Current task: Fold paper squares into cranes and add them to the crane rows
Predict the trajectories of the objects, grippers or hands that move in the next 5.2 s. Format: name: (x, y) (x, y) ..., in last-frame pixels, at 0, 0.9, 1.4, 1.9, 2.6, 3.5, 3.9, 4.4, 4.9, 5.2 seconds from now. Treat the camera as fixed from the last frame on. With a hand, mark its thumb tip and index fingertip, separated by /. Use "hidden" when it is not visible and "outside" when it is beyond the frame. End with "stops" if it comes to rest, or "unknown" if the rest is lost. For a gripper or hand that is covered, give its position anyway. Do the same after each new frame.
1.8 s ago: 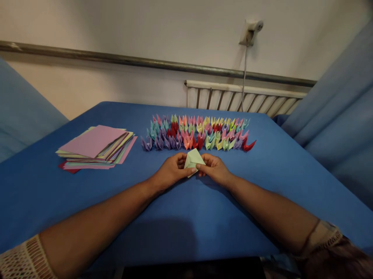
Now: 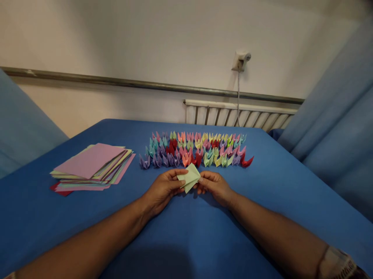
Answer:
light green folded origami paper: (190, 177) (192, 178) (193, 180) (194, 184) (194, 184) (188, 181) (190, 183) (190, 186) stops
left hand: (189, 181)/(187, 173) (190, 182)/(189, 171) (191, 182)/(190, 174) (194, 185)/(193, 177) (194, 185)/(194, 176) (189, 179)/(183, 178) (190, 180)/(184, 181) (190, 181)/(188, 181) (191, 183)/(189, 184) (188, 180)/(186, 181)
right hand: (198, 178)/(195, 183) (202, 174)/(197, 182) (198, 179)/(196, 183) (197, 181)/(195, 178) (198, 181)/(196, 172) (189, 187)/(194, 176) (192, 183)/(194, 176) (198, 180)/(195, 170) (196, 183)/(195, 172) (199, 182)/(192, 173)

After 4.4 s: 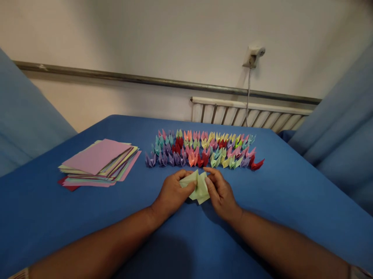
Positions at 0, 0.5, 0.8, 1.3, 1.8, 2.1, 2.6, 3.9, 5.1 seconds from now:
light green folded origami paper: (197, 187) (200, 188) (198, 188) (199, 186) (196, 182) (198, 188) (199, 199) (197, 197) (203, 184)
left hand: (197, 182)/(195, 182) (198, 184)/(195, 185) (195, 181)/(192, 181) (192, 179)/(193, 176) (193, 175)/(190, 174) (196, 177)/(192, 177) (200, 183)/(197, 182) (205, 187)/(198, 183) (204, 191)/(199, 177)
right hand: (206, 182)/(202, 170) (203, 184)/(202, 172) (206, 184)/(199, 174) (209, 188)/(200, 184) (205, 189)/(200, 183) (206, 182)/(205, 174) (199, 189)/(203, 193) (200, 187)/(204, 191) (214, 171)/(216, 177)

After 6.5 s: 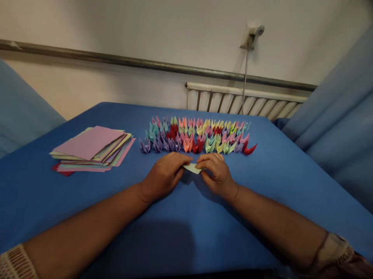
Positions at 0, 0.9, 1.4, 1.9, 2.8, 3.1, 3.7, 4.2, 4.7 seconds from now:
light green folded origami paper: (193, 168) (193, 169) (192, 166) (190, 171) (182, 175) (187, 175) stops
left hand: (184, 167)/(192, 164) (188, 174)/(195, 171) (187, 170)/(193, 171) (190, 172)/(189, 173) (175, 201)/(178, 173) (185, 197)/(189, 182) (184, 190)/(187, 183) (183, 177)/(184, 178) (182, 178)/(181, 177)
right hand: (202, 170)/(196, 169) (196, 177)/(193, 166) (200, 172)/(195, 172) (194, 183)/(191, 176) (187, 202)/(186, 177) (190, 190)/(189, 180) (193, 180)/(194, 181) (195, 179)/(197, 181) (200, 178)/(197, 181)

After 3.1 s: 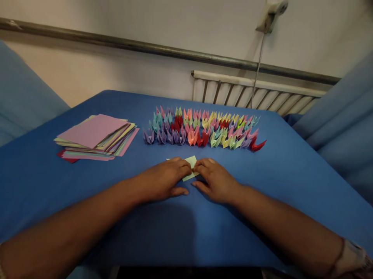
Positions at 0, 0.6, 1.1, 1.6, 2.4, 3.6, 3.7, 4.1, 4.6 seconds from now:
left hand: (188, 190)/(193, 176) (187, 183)/(190, 176) (186, 170)/(187, 170) (185, 170)/(184, 169) (184, 168)/(184, 168) (187, 164)/(191, 162) (186, 163)/(190, 163) (183, 162)/(189, 163) (188, 165)/(188, 164)
right hand: (193, 184)/(192, 173) (197, 174)/(197, 175) (198, 172)/(200, 175) (203, 172)/(201, 174) (200, 175)/(191, 170) (199, 170)/(198, 166) (199, 170)/(198, 167) (199, 171)/(198, 173) (202, 169)/(201, 171)

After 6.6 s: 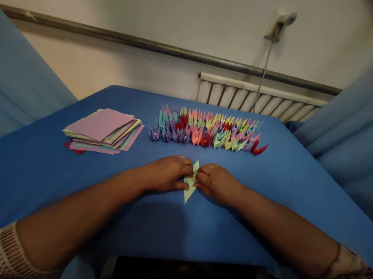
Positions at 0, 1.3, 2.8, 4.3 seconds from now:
light green folded origami paper: (191, 182) (191, 182) (195, 169) (196, 155)
left hand: (190, 189)/(192, 183) (190, 174)/(186, 171) (196, 166)/(195, 159) (199, 155)/(199, 158)
right hand: (195, 184)/(198, 183) (203, 182)/(196, 183) (196, 179)/(196, 165) (203, 159)/(201, 167)

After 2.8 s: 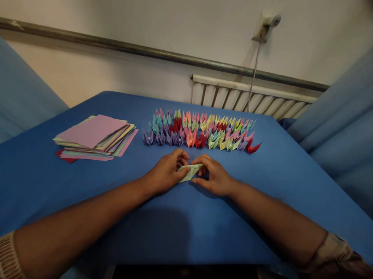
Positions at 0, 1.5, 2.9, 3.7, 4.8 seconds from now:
light green folded origami paper: (190, 171) (190, 157) (193, 162) (190, 161) (190, 162)
left hand: (191, 169)/(190, 161) (193, 158)/(194, 160) (189, 160)/(188, 157) (187, 155)/(191, 153) (188, 157)/(190, 156)
right hand: (192, 182)/(191, 167) (198, 161)/(196, 169) (200, 158)/(199, 169) (203, 158)/(200, 169) (200, 162)/(199, 171)

